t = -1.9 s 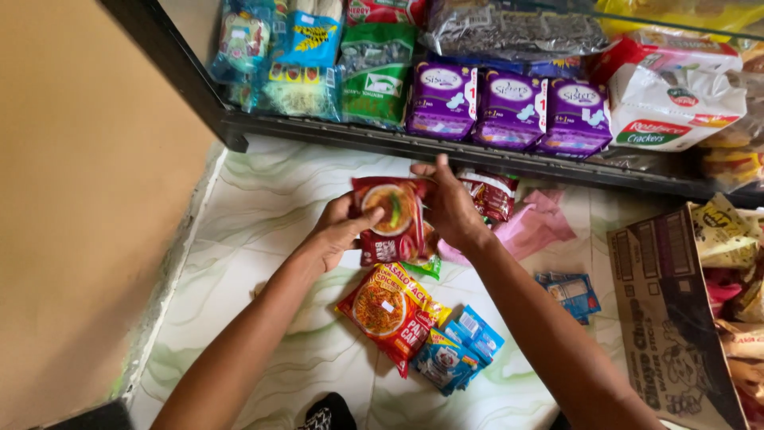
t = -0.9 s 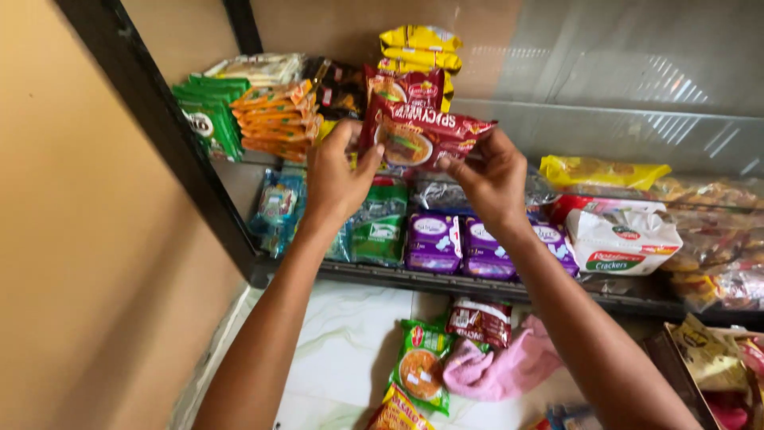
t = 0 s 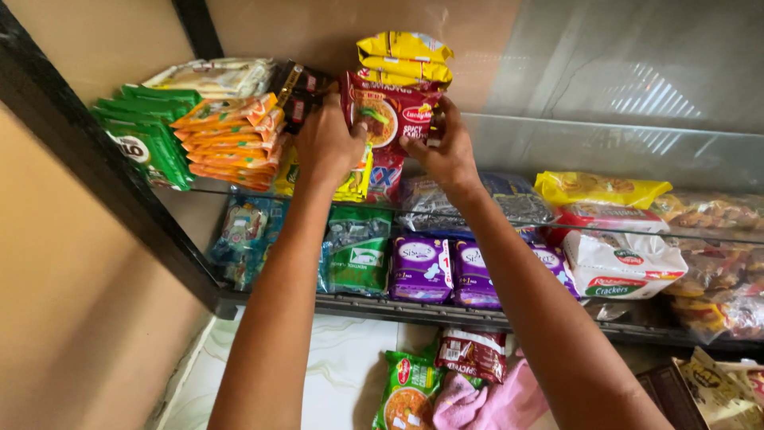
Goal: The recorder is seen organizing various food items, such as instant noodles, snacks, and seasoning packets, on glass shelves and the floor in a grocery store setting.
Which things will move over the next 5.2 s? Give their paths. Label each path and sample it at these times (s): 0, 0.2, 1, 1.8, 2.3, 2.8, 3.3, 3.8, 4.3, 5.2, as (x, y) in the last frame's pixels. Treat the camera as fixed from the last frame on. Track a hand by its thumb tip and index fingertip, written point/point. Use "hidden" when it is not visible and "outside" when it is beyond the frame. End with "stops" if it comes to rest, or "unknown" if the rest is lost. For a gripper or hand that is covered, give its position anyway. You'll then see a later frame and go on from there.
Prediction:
maroon spicy beef noodle packet: (394, 119) (402, 123) (406, 120) (407, 138) (396, 121) hidden hidden hidden hidden hidden
green pancit canton packet: (408, 394) (408, 394) (408, 394) (408, 394) (408, 394) (408, 394) (408, 394) (424, 387) (439, 412) (439, 412)
pink cloth: (492, 400) (492, 400) (492, 400) (492, 400) (492, 400) (492, 400) (492, 400) (525, 383) (539, 395) (539, 395)
left hand: (363, 127)/(340, 93) (374, 133)/(352, 113) (390, 127)/(371, 86) (398, 184)/(396, 142) (403, 164)/(394, 118) unknown
right hand: (403, 140)/(433, 93) (416, 140)/(442, 87) (411, 136)/(433, 100) (420, 162)/(457, 116) (418, 122)/(428, 126) (456, 189)/(455, 191) (457, 361)/(452, 354) (456, 424)/(459, 411) outside (453, 390)/(445, 393)

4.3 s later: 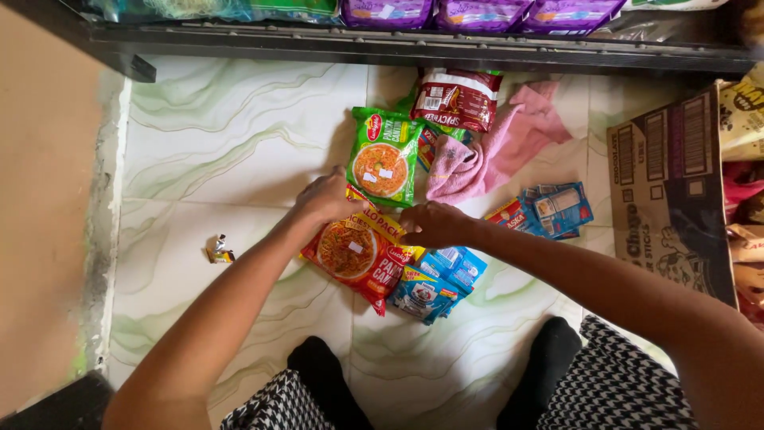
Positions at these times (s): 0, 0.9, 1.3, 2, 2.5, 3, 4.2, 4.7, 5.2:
large red and yellow pancit canton packet: (362, 253) (375, 205) (395, 123) hidden hidden hidden hidden hidden hidden
green pancit canton packet: (383, 156) (383, 156) (383, 156) (383, 156) (383, 156) (383, 156) (383, 156) (395, 159) (402, 161)
left hand: (365, 209)/(338, 173) (338, 149)/(346, 159) (322, 100)/(339, 95) outside outside outside (408, 114)/(428, 62) (385, 152)/(376, 158) (385, 135)/(389, 145)
right hand: (400, 242)/(405, 229) (427, 161)/(420, 165) (445, 89)/(430, 92) outside outside outside (454, 49)/(438, 37) (415, 146)/(419, 143) (421, 138)/(417, 142)

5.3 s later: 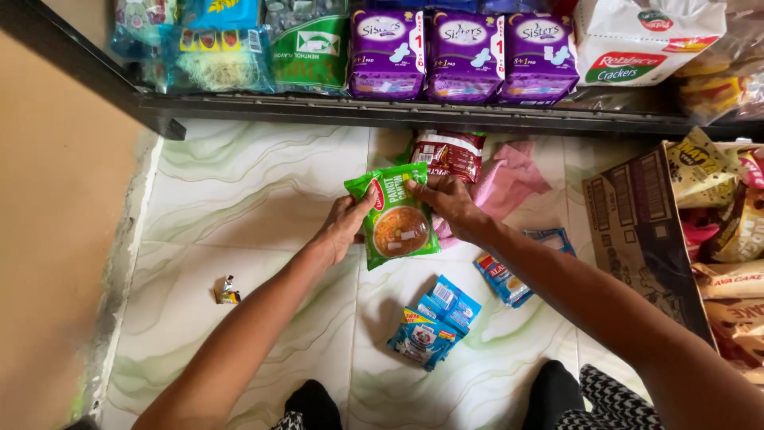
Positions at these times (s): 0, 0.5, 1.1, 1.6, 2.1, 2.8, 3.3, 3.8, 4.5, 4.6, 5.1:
green pancit canton packet: (394, 215) (392, 183) (427, 121) outside outside outside outside outside outside outside outside
left hand: (374, 187)/(380, 198) (360, 155)/(374, 165) (408, 143)/(400, 119) (487, 34)/(474, 5) outside outside outside outside outside outside outside
right hand: (409, 185)/(409, 196) (423, 173)/(415, 179) (447, 151)/(435, 128) outside outside outside outside outside outside outside outside

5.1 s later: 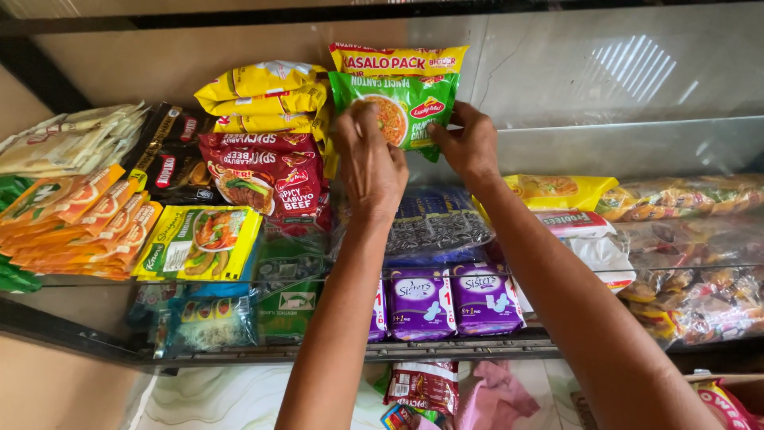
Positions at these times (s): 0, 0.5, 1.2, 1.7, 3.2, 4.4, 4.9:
green pancit canton packet: hidden hidden hidden hidden (419, 346) (408, 384) (416, 383)
maroon spicy beef noodle packet: (423, 385) (423, 385) (423, 385) (423, 385) (409, 364) outside outside
left hand: (390, 148)/(365, 101) (390, 150)/(370, 105) (387, 155)/(379, 133) (387, 156)/(380, 138) (398, 399)/(405, 363) (380, 376)/(378, 373) (368, 372)/(371, 372)
right hand: (432, 124)/(455, 102) (429, 129)/(444, 108) (437, 148)/(456, 89) (455, 141)/(461, 97) (423, 393)/(412, 361) (441, 364)/(437, 368) (453, 359)/(449, 367)

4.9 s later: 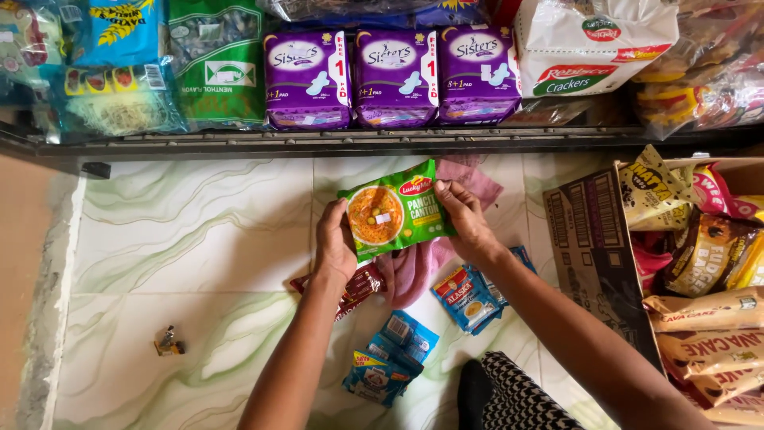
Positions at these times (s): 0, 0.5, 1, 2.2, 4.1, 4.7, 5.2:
green pancit canton packet: (395, 210) (401, 213) (407, 209) outside hidden hidden hidden
maroon spicy beef noodle packet: (352, 289) (352, 289) (352, 289) (352, 289) (352, 289) (359, 286) (366, 281)
left hand: (342, 200)/(346, 200) (342, 200)/(344, 201) (365, 205)/(365, 204) outside (381, 27)/outside (357, 296)/(349, 257) (379, 294)/(364, 251)
right hand: (438, 185)/(432, 193) (450, 186)/(445, 199) (447, 181)/(448, 185) outside outside/(430, 0) (375, 255)/(368, 234) (371, 239)/(372, 237)

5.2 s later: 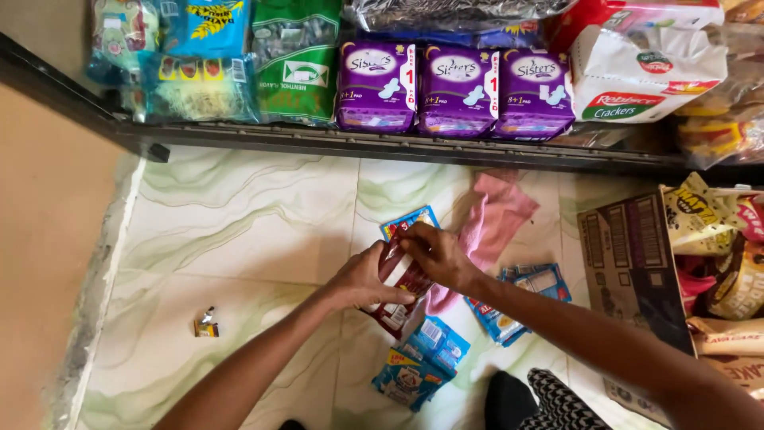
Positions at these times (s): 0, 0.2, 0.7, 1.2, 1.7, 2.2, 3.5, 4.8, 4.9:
maroon spicy beef noodle packet: (400, 284) (404, 264) (388, 230) (393, 207) (412, 90) outside hidden hidden hidden
left hand: (406, 299)/(391, 256) (400, 281)/(396, 263) (359, 234)/(362, 239) (355, 200)/(347, 182) (325, 70)/(322, 42) outside (399, 43)/outside (428, 258)/(469, 248) (428, 265)/(455, 258)
right hand: (402, 244)/(403, 243) (410, 222)/(411, 219) (420, 207)/(418, 216) (430, 195)/(427, 162) (487, 96)/(499, 29) outside (442, 18)/(440, 3) (439, 361)/(394, 336) (437, 355)/(392, 333)

